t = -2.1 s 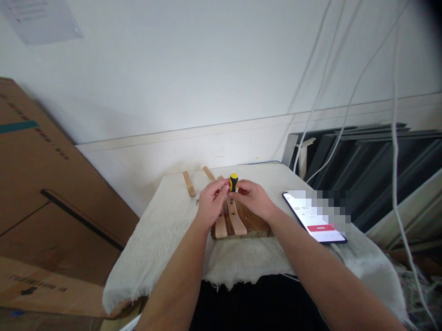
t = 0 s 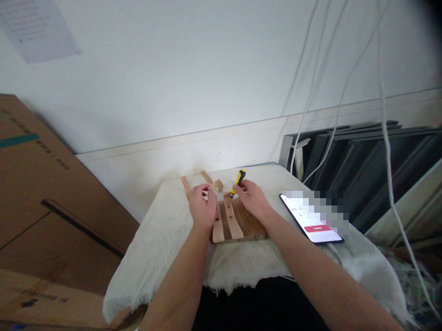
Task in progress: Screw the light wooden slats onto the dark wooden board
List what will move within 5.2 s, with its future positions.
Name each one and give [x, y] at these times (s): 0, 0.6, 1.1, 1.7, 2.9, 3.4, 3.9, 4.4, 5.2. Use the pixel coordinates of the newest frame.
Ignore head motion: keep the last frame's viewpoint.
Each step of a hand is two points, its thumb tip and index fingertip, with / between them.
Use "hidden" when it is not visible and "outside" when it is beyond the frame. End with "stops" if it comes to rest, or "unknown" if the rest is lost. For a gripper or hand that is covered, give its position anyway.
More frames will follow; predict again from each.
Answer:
yellow and black screwdriver: [238, 183] [239, 183] [244, 186] [251, 184] [260, 177] [240, 193] [241, 189] [247, 190] [244, 193]
curved light wooden slat: [186, 187] [186, 187] [186, 187] [183, 189] [227, 186] [224, 229] [236, 219] [243, 219] [240, 218]
left hand: [211, 189]/[211, 186] [214, 189]/[219, 192] [213, 187]/[218, 192] [192, 188]/[195, 189] [210, 189]/[206, 179] [221, 193]/[222, 185] [224, 193]/[221, 180] [232, 202]/[236, 204] [229, 209]/[239, 210]
right hand: [235, 185]/[237, 190] [238, 182]/[239, 190] [241, 184]/[239, 191] [250, 180]/[250, 188] [252, 179]/[251, 180] [233, 204]/[234, 204] [230, 202]/[237, 201] [239, 203]/[242, 202] [239, 208]/[242, 208]

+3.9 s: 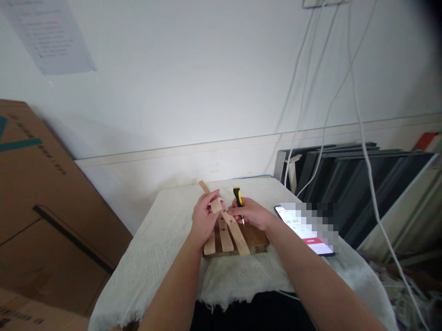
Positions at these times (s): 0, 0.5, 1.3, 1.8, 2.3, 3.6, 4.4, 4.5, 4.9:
yellow and black screwdriver: [239, 200] [245, 201] [241, 204] [246, 200] [244, 201] [244, 202] [247, 179] [246, 180] [247, 185]
small metal screw: hidden hidden hidden hidden hidden hidden [193, 215] [193, 215] [192, 206]
left hand: [223, 204]/[220, 191] [231, 213]/[234, 215] [227, 219]/[236, 221] [221, 215]/[230, 217] [222, 221]/[236, 223] [222, 219]/[234, 221] [189, 203]/[194, 204] [191, 207]/[191, 208] [196, 212]/[196, 215]
right hand: [228, 213]/[234, 212] [237, 214]/[240, 213] [237, 219]/[239, 219] [238, 214]/[242, 212] [236, 215]/[239, 214] [235, 214]/[239, 213] [243, 172]/[241, 184] [241, 173]/[241, 184] [241, 179]/[243, 190]

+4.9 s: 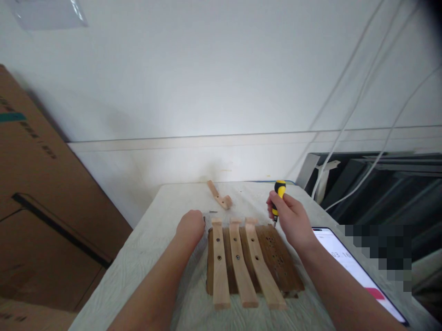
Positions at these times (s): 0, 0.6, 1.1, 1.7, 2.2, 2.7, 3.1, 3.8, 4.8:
yellow and black screwdriver: [278, 200] [279, 198] [284, 199] [281, 201] [274, 205] [268, 208] [267, 207] [267, 207] [258, 206]
small metal screw: [197, 215] [196, 198] [256, 235] [261, 238] [259, 232] [257, 233] [256, 229] [254, 229] [256, 237]
left hand: [202, 220]/[200, 223] [197, 200]/[197, 202] [252, 238]/[252, 245] [254, 237]/[255, 243] [255, 234]/[254, 243] [253, 235]/[252, 245] [252, 237]/[250, 245] [252, 236]/[251, 242] [255, 241]/[251, 247]
right hand: [270, 191]/[268, 205] [272, 191]/[268, 202] [281, 190]/[270, 204] [277, 191]/[269, 206] [264, 203]/[266, 218] [258, 208]/[262, 222] [256, 206]/[259, 220] [256, 207]/[260, 221] [250, 214]/[255, 220]

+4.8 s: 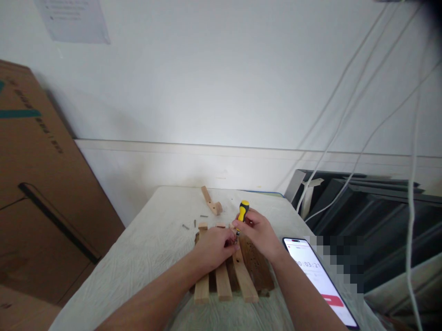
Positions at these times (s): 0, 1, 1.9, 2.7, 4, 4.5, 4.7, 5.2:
left hand: [237, 246]/[233, 251] [237, 237]/[235, 248] [236, 236]/[235, 245] [237, 237]/[235, 238] [239, 237]/[239, 233] [238, 235]/[236, 237] stops

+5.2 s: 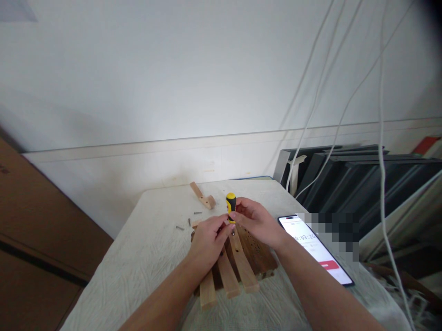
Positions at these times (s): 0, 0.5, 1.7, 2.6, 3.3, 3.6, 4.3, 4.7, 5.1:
yellow and black screwdriver: [231, 208] [231, 207] [232, 207] [232, 207] [232, 209] [232, 210] [239, 209] [246, 207] [245, 210]
left hand: [233, 224]/[234, 229] [232, 224]/[234, 229] [231, 224]/[233, 222] [232, 225]/[235, 226] [233, 225]/[233, 224] [234, 227]/[233, 220] [228, 236]/[231, 240] [233, 232]/[236, 237] [228, 225]/[232, 226]
right hand: [229, 214]/[228, 214] [229, 213]/[228, 214] [229, 214]/[233, 215] [230, 218]/[232, 216] [228, 221]/[229, 219] [229, 221]/[233, 213] [231, 212]/[237, 208] [242, 209]/[242, 209] [231, 220]/[226, 211]

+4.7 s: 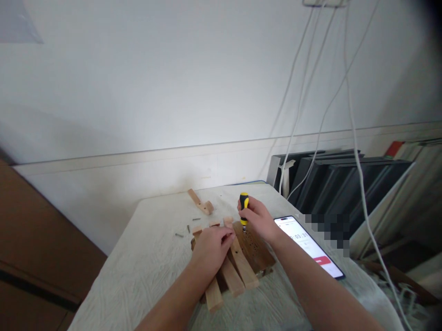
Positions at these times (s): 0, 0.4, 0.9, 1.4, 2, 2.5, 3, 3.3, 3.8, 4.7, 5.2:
yellow and black screwdriver: [244, 210] [243, 213] [249, 216] [253, 212] [247, 219] [248, 222] [247, 222] [246, 222] [246, 221] [241, 218] [243, 216]
curved light wooden slat: [239, 257] [239, 257] [242, 255] [249, 245] [242, 257] stops
left hand: [232, 234]/[236, 240] [228, 227]/[232, 228] [229, 228]/[231, 232] [229, 229]/[231, 232] [230, 231]/[235, 231] [231, 233]/[237, 234] [231, 233]/[237, 236] [232, 233]/[239, 232] [231, 234]/[237, 235] [230, 234]/[238, 235] [231, 234]/[238, 238]
right hand: [240, 211]/[241, 212] [230, 222]/[225, 215] [234, 219]/[238, 223] [239, 213]/[246, 220] [233, 220]/[239, 226] [236, 224]/[241, 228] [237, 223]/[237, 226] [236, 222]/[235, 226] [234, 221]/[235, 225] [245, 224]/[239, 224] [244, 220]/[241, 220]

